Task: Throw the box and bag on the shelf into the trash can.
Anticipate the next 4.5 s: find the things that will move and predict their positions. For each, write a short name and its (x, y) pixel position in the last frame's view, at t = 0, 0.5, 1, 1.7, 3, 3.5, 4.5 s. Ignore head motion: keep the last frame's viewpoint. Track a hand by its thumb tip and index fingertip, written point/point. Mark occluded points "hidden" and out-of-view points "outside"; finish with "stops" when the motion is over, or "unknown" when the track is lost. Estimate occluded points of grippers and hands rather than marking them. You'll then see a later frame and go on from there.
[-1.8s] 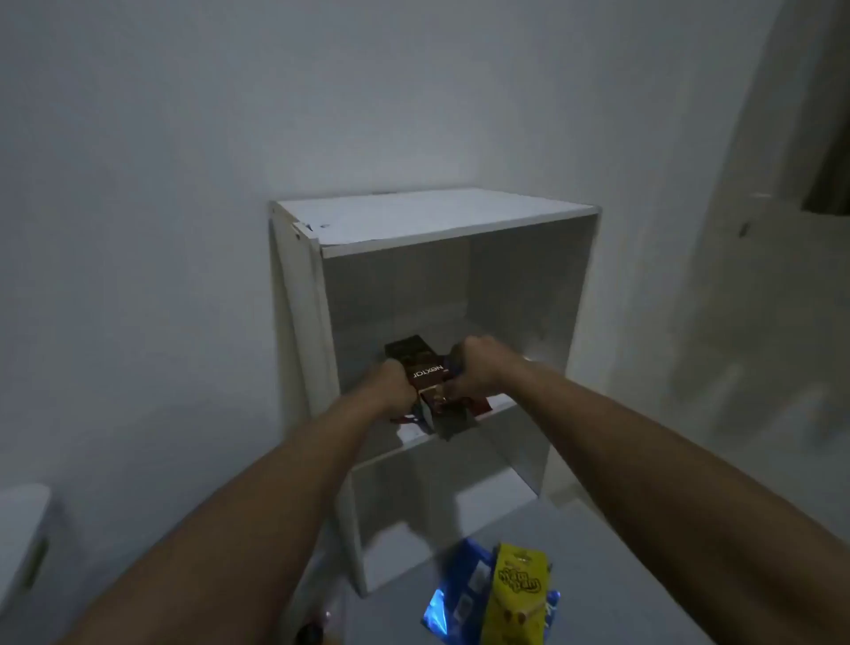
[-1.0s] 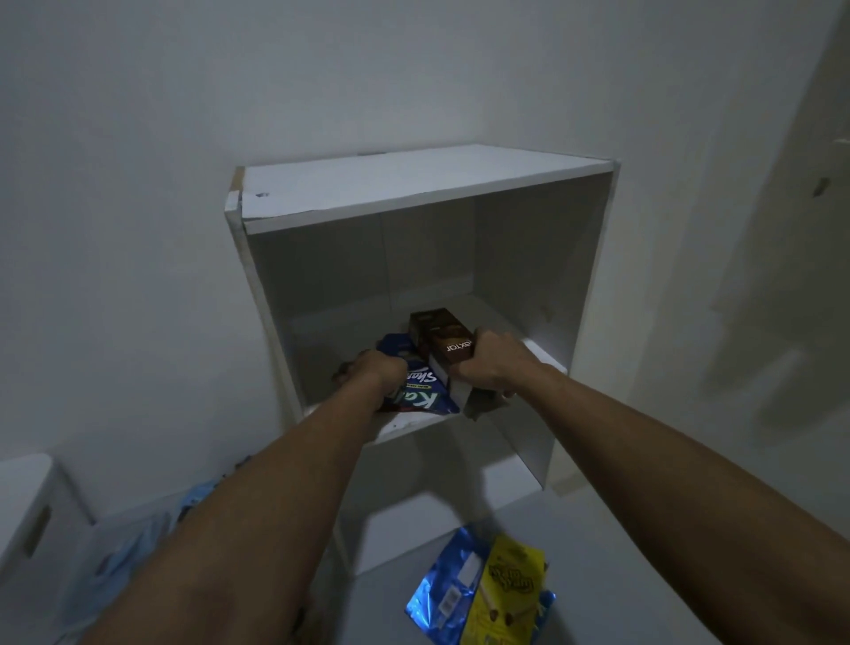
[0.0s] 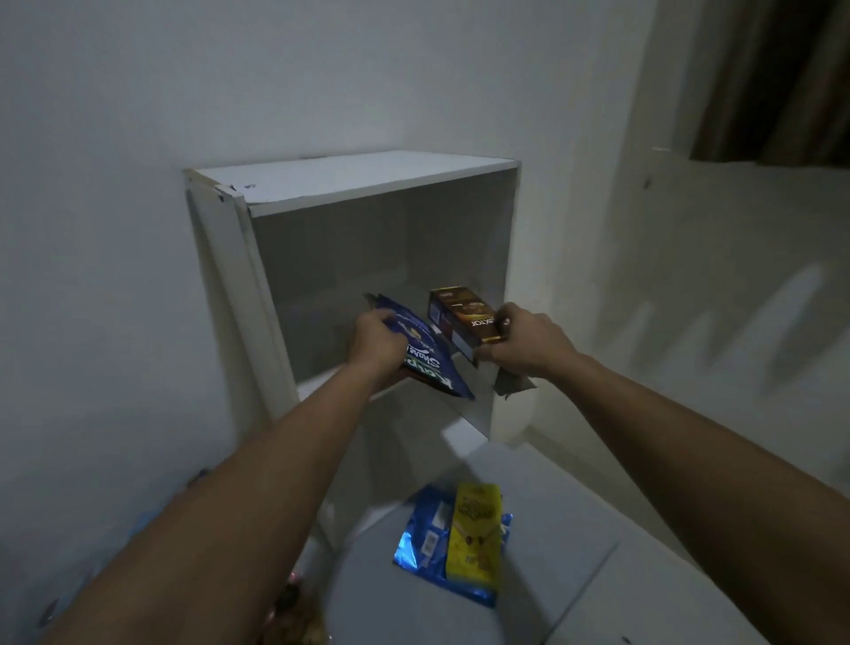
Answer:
brown snack box: (470, 327) (620, 438) (714, 592) outside hidden hidden outside
dark blue Kalpa snack bag: (421, 348) (550, 470) (665, 611) outside hidden hidden hidden
yellow snack box: (475, 536) (475, 536) (475, 536) (475, 536) (473, 530) (483, 529) outside
shiny blue foil bag: (438, 543) (438, 543) (438, 543) (438, 543) (439, 541) (444, 542) outside
left hand: (394, 341)/(393, 315) (534, 448)/(535, 418) (653, 587)/(649, 565) outside (424, 536)/(406, 531) (428, 546)/(426, 542) outside
right hand: (473, 351)/(492, 321) (628, 486)/(662, 456) outside/(803, 640) outside (463, 535)/(493, 521) (452, 558)/(494, 526) outside

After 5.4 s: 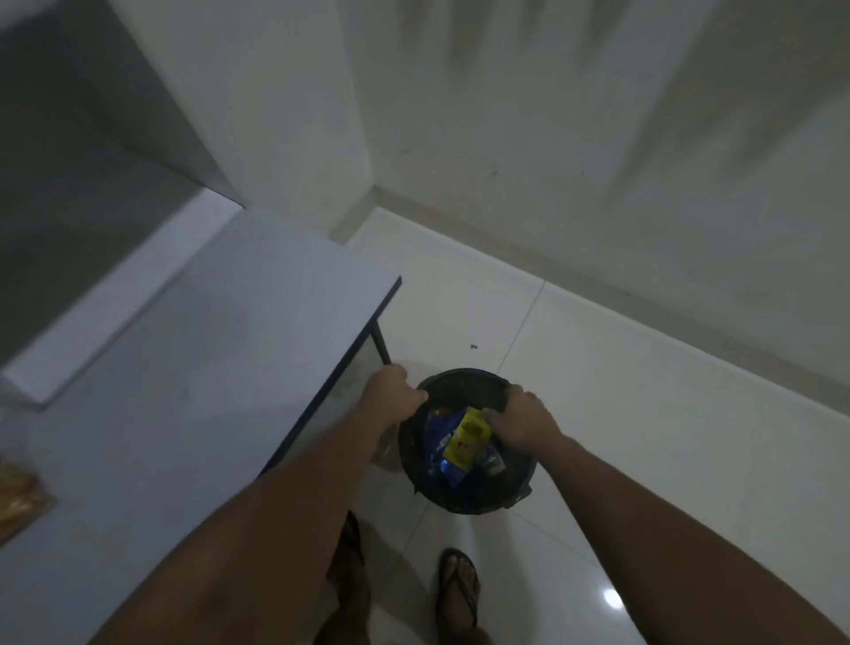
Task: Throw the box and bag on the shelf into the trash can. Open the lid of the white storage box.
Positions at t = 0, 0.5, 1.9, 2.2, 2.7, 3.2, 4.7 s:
left hand: (426, 395)/(409, 396) (257, 350)/(238, 338) outside unknown
right hand: (481, 410)/(505, 398) (302, 353)/(341, 316) outside outside outside outside outside

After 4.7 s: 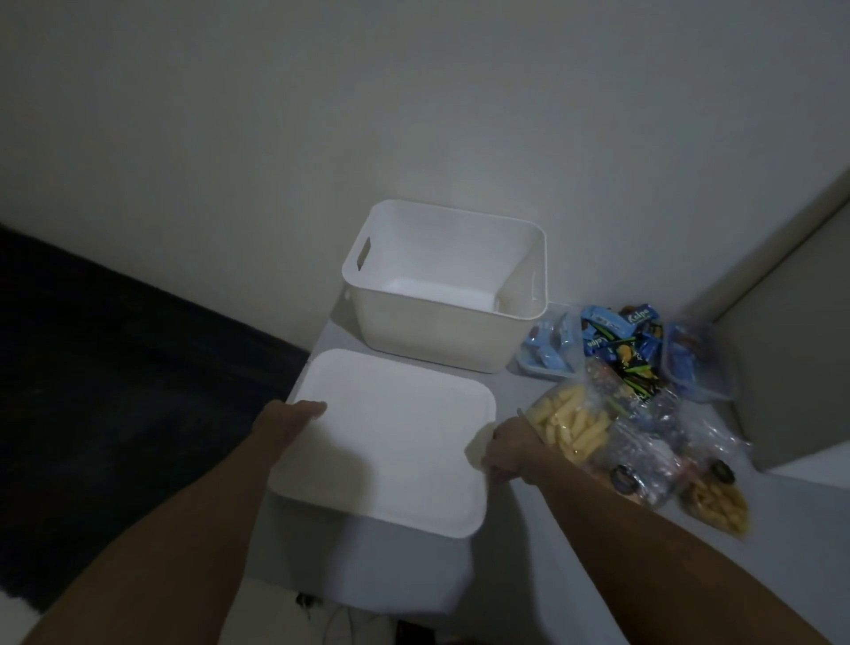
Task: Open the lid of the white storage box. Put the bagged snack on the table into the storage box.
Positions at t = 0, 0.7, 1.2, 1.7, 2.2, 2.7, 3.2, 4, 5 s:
clear bag of yellow sticks: (571, 422) (571, 422) (571, 422) (581, 441) (574, 458) (561, 452) (562, 419) (563, 411) (572, 395)
left hand: (332, 403)/(296, 415) (443, 391)/(412, 387) (592, 407)/(567, 392) (596, 416)/(557, 396) (588, 439)/(572, 422) (567, 424)/(565, 420) (558, 348)/(554, 363) (540, 375)/(536, 367) (552, 342)/(547, 338)
right hand: (484, 456)/(489, 451) (565, 422)/(562, 418) (667, 429)/(672, 436) (677, 464)/(668, 452) (673, 472)/(675, 472) (644, 424)/(639, 412) (609, 378)/(603, 373) (601, 353)/(600, 369) (601, 361)/(607, 360)

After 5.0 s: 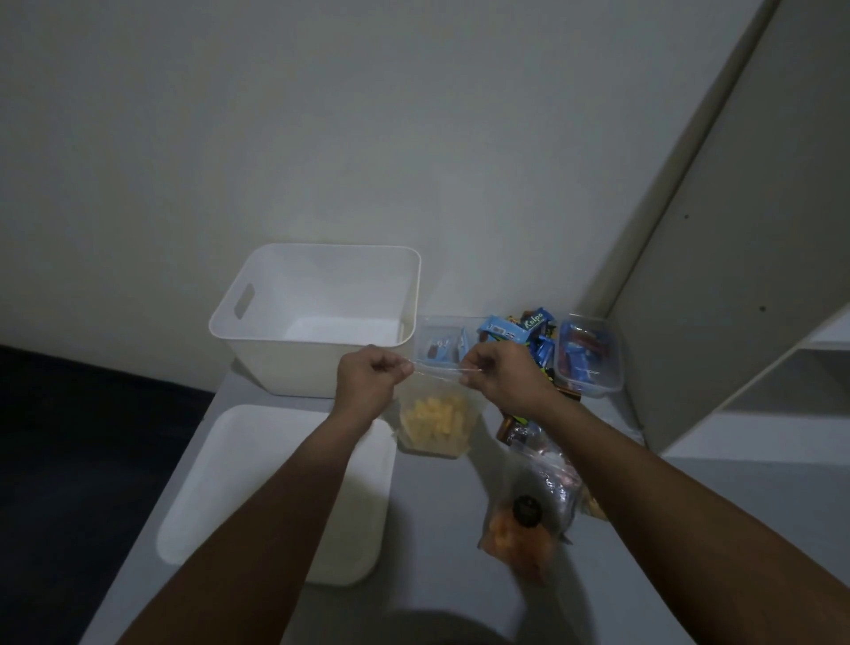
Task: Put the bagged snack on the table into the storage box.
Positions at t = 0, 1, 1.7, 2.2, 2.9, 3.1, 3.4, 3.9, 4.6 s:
clear bag of yellow sticks: (437, 416) (444, 414) (447, 413) (441, 410) (447, 404) (445, 403) (448, 396) (436, 413) (444, 417)
left hand: (411, 367)/(405, 364) (443, 373)/(441, 368) (430, 372)/(428, 368) (434, 370)/(428, 367) (420, 366)/(412, 360) (420, 363)/(411, 358) (435, 356)/(419, 385) (433, 384)/(435, 385) (411, 385)/(397, 364)
right hand: (458, 378)/(463, 377) (453, 376)/(456, 379) (466, 376)/(466, 374) (465, 377)/(467, 371) (484, 370)/(487, 367) (483, 370)/(486, 366) (478, 375)/(479, 368) (470, 385)/(477, 392) (469, 370)/(475, 381)

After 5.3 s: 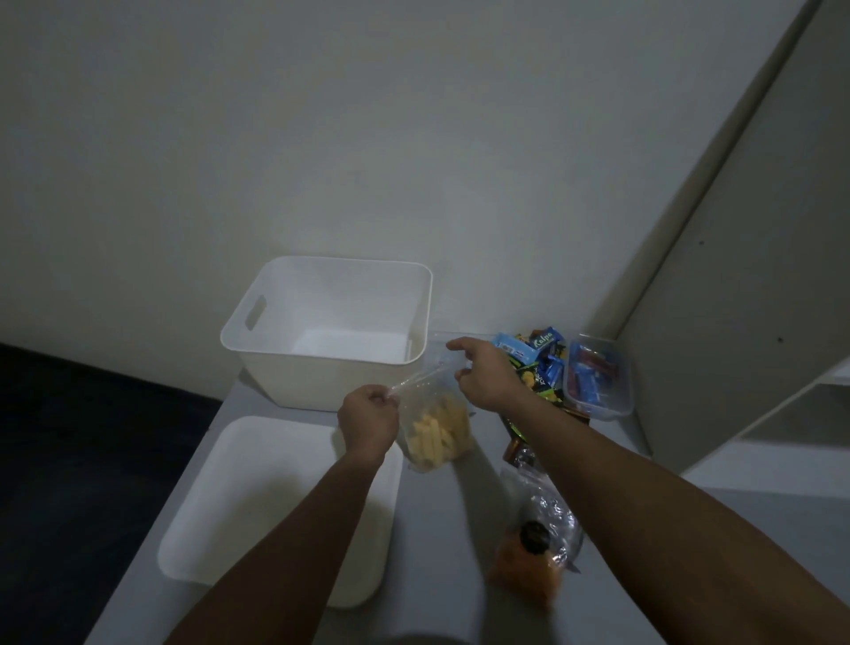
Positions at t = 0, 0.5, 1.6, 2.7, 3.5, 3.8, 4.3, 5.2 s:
clear bag of yellow sticks: (436, 426) (447, 408) (448, 391) stops
clear bag of orange snacks: (533, 548) (533, 548) (505, 504) (506, 465) (511, 455) (516, 448) (511, 449) (507, 451)
left hand: (396, 398)/(394, 395) (470, 432)/(465, 426) (489, 486)/(496, 499) (498, 428)/(498, 423) (494, 414)/(495, 411) (506, 415)/(505, 410) (486, 409)/(486, 408) (491, 419)/(492, 430)
right hand: (460, 372)/(450, 344) (550, 443)/(549, 438) (527, 466)/(531, 486) (522, 434)/(521, 434) (523, 420)/(522, 414) (526, 418)/(524, 410) (537, 424)/(538, 416) (516, 421)/(517, 431)

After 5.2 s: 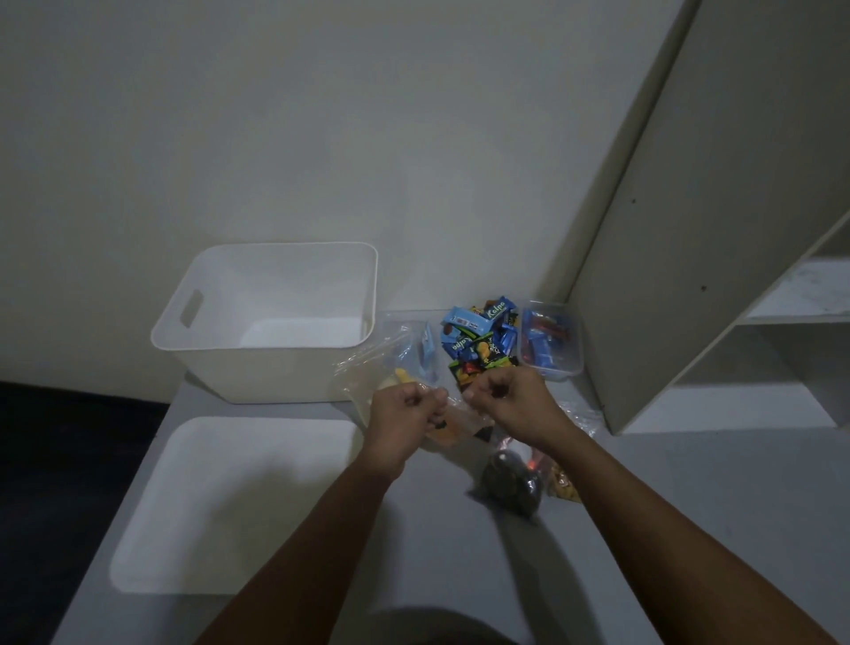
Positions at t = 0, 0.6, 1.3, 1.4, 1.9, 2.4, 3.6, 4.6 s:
clear bag of orange snacks: (445, 422) (431, 425) (413, 424) (410, 422) (407, 415) stops
clear bag of dark cookies: (511, 479) (511, 479) (511, 479) (511, 479) (515, 463) (500, 469) (481, 449) (477, 436)
left hand: (440, 392)/(443, 402) (421, 401)/(431, 408) (393, 411)/(392, 407) (392, 409)/(379, 396) (473, 417)/(466, 401) (486, 403)/(488, 430) (452, 396)/(460, 396) (467, 400)/(468, 399)
right hand: (465, 391)/(466, 401) (449, 396)/(461, 408) (440, 388)/(432, 374) (445, 386)/(441, 370) (548, 420)/(561, 399) (530, 424)/(519, 419) (494, 407)/(499, 413) (487, 404)/(487, 406)

